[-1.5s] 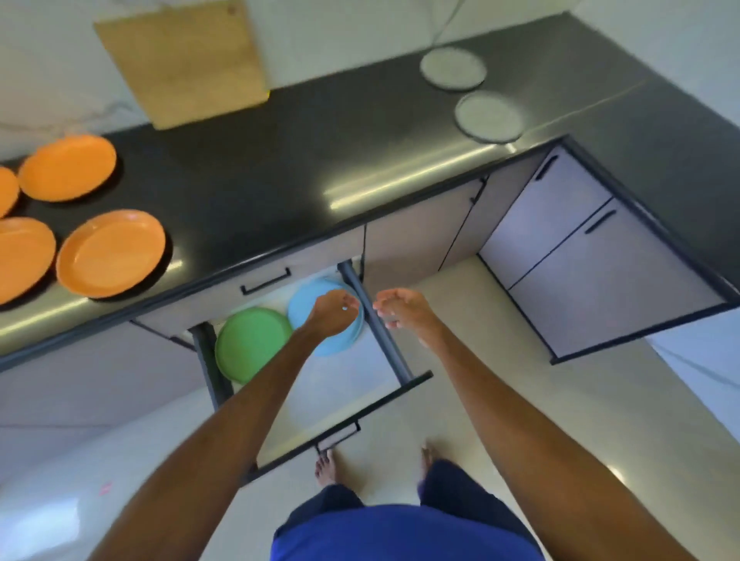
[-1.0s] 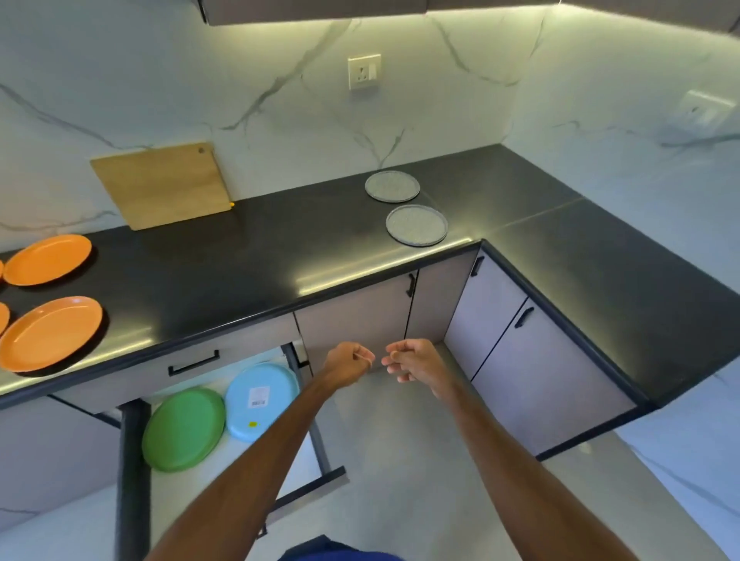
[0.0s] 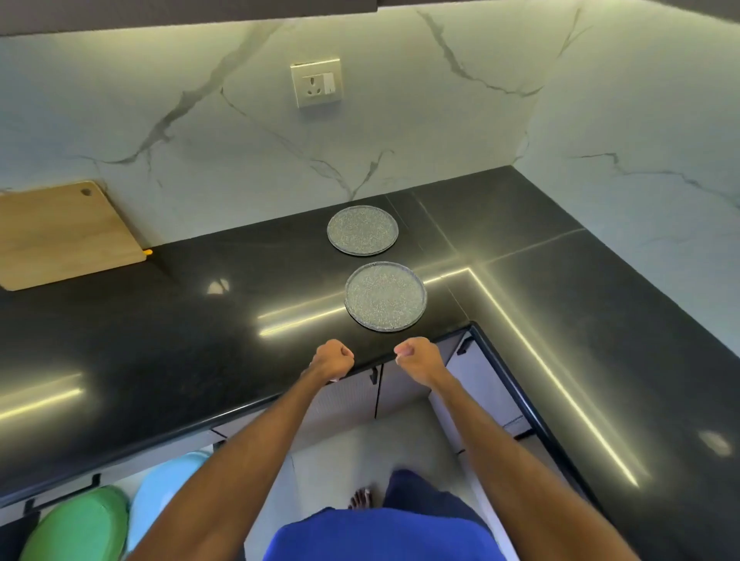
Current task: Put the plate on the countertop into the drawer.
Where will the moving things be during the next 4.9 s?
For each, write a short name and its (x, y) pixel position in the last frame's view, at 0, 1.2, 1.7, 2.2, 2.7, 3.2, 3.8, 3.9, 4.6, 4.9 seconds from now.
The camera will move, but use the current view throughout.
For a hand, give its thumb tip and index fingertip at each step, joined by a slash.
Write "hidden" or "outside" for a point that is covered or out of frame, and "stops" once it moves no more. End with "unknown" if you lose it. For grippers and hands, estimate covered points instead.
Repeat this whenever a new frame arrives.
grey speckled plate: (385, 296) (380, 286) (365, 289) (332, 296) (324, 303) (306, 324) (309, 397) (306, 416) outside outside
grey speckled plate: (363, 230) (363, 230) (363, 230) (368, 241) (383, 259) (335, 302) (321, 387) (318, 403) outside outside
left hand: (343, 364)/(350, 367) (351, 307)/(350, 316) (330, 298)/(335, 306) (295, 303)/(299, 311) (293, 316)/(294, 322) (293, 330)/(300, 334) (289, 409)/(286, 419) (284, 431)/(281, 440) outside outside
right hand: (404, 359)/(401, 356) (373, 314)/(371, 306) (351, 278)/(357, 283) (381, 269)/(377, 261) (376, 279)/(376, 278) (321, 329)/(325, 324) (350, 391)/(365, 376) (353, 402)/(375, 400) outside outside

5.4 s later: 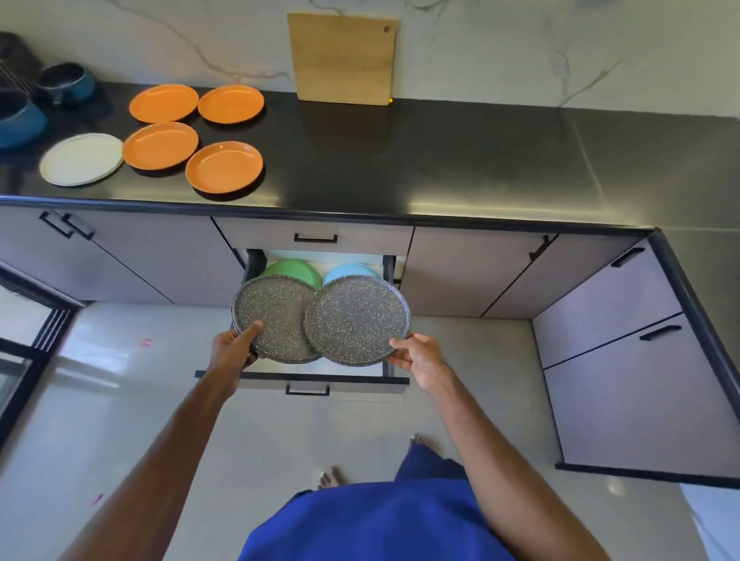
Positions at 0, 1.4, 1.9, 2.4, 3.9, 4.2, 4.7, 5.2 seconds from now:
grey speckled plate: (276, 319) (281, 331) (274, 339) (272, 343) hidden hidden hidden hidden
grey speckled plate: (357, 320) (345, 330) (335, 323) (319, 329) (276, 346) stops
left hand: (261, 324)/(253, 340) (258, 337)/(259, 334) (249, 327)/(266, 310) (254, 322)/(254, 320) (259, 349)/(260, 354) (263, 360)/(266, 363) (260, 323)/(265, 323) (197, 270)/(204, 265)
right hand: (387, 347)/(390, 340) (352, 358)/(360, 356) (348, 345)/(353, 341) (337, 347)/(338, 341) (304, 358)/(302, 359) (301, 359)/(299, 359) (294, 323)/(291, 324) (246, 257)/(243, 256)

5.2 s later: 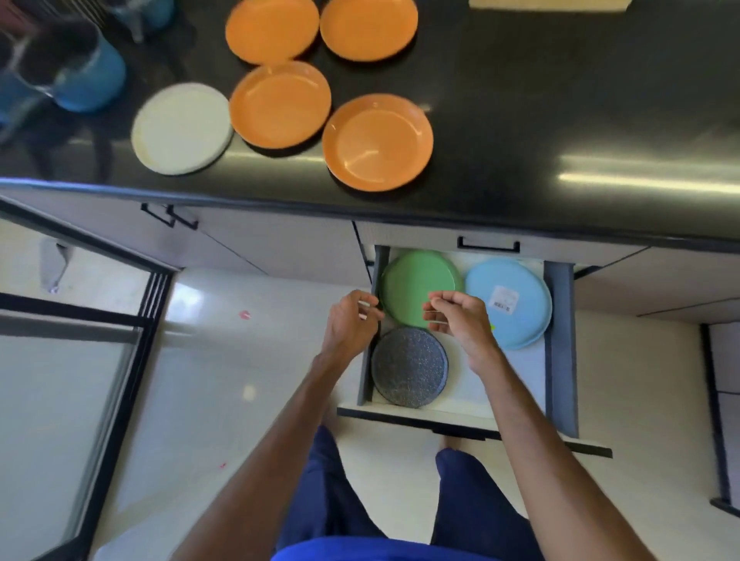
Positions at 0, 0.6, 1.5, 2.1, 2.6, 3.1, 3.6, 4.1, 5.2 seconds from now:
orange plate: (378, 142) (378, 142) (368, 137) (359, 145) (353, 252) (456, 388) (559, 370) (549, 367) (542, 364)
orange plate: (280, 104) (280, 104) (276, 104) (259, 110) (260, 202) (364, 296) (440, 308) (458, 316) (469, 334)
left hand: (362, 315)/(370, 306) (207, 237)/(215, 233) (260, 131)/(256, 142) (249, 139)/(243, 134) (232, 240)/(236, 228) (330, 318)/(338, 302) (428, 336)/(421, 327) (448, 342)/(435, 332) (447, 361)/(447, 354)
right hand: (433, 303)/(426, 299) (311, 247)/(309, 244) (355, 185)/(356, 195) (361, 185)/(357, 190) (349, 306)/(351, 302) (449, 433)/(458, 423) (574, 395)/(599, 381) (541, 363)/(544, 373) (528, 342)/(507, 356)

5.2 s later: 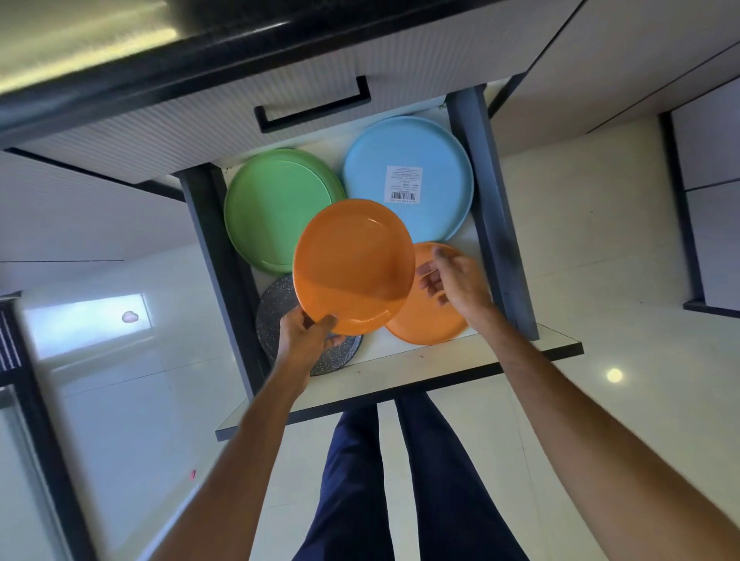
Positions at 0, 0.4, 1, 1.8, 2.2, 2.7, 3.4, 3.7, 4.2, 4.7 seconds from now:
orange plate: (354, 266) (398, 278) (429, 293) stops
left hand: (335, 318)/(331, 308) (327, 286)/(344, 245) (371, 313)/(386, 294) (371, 319)/(379, 279) (352, 309)/(368, 267) (71, 393)/(118, 316) outside unknown
right hand: (442, 243)/(420, 273) (444, 268)/(443, 263) (466, 290)/(479, 281) (450, 315)/(477, 274) (440, 293)/(445, 253) (248, 362)/(220, 286) unknown

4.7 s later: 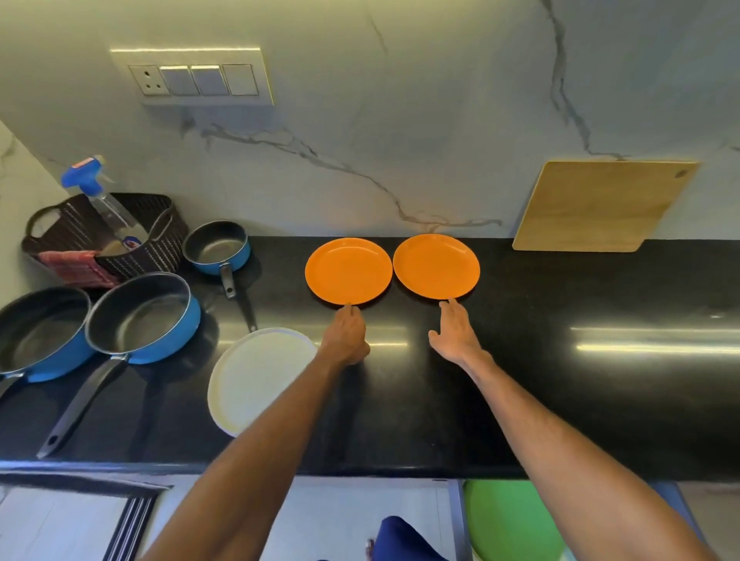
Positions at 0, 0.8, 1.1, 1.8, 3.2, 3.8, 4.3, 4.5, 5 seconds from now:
orange plate: (436, 266) (452, 317) (447, 313) (484, 496) outside outside outside outside outside
orange plate: (348, 271) (352, 321) (393, 307) (376, 462) outside outside outside outside outside
left hand: (359, 340)/(354, 316) (374, 357)/(377, 349) (387, 332)/(390, 328) (370, 461)/(386, 433) outside outside outside outside outside
right hand: (433, 332)/(446, 303) (438, 358)/(435, 353) (462, 347)/(464, 342) (610, 559)/(587, 539) outside outside outside outside outside

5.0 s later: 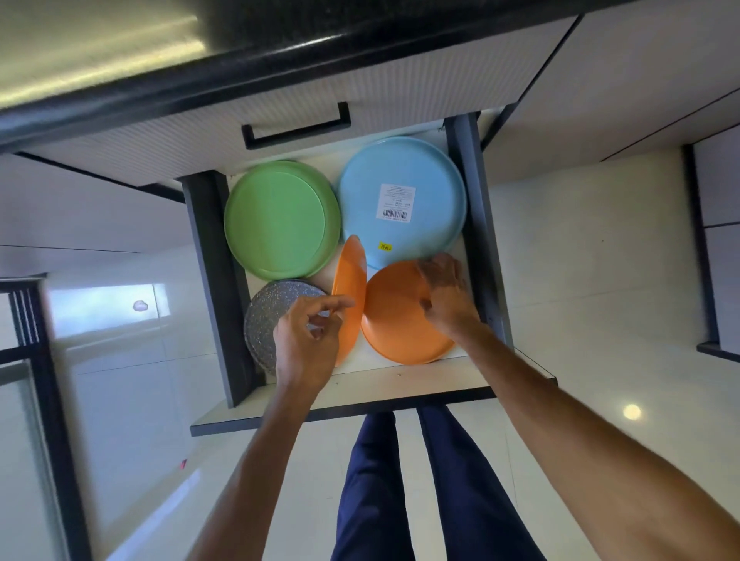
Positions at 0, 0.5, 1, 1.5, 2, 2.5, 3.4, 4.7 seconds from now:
orange plate: (410, 312) (429, 334) hidden hidden hidden hidden hidden hidden
orange plate: (348, 296) (374, 294) (412, 311) (412, 310) (414, 311) (417, 304) stops
left hand: (335, 313)/(351, 302) (325, 297)/(329, 276) (360, 319)/(368, 304) (360, 339)/(359, 296) (361, 342)/(367, 305) (222, 315)/(215, 270) outside outside
right hand: (422, 305)/(419, 267) (418, 269)/(420, 257) (439, 298)/(456, 284) (445, 329)/(461, 289) (439, 333)/(459, 287) (275, 299)/(251, 242) outside outside

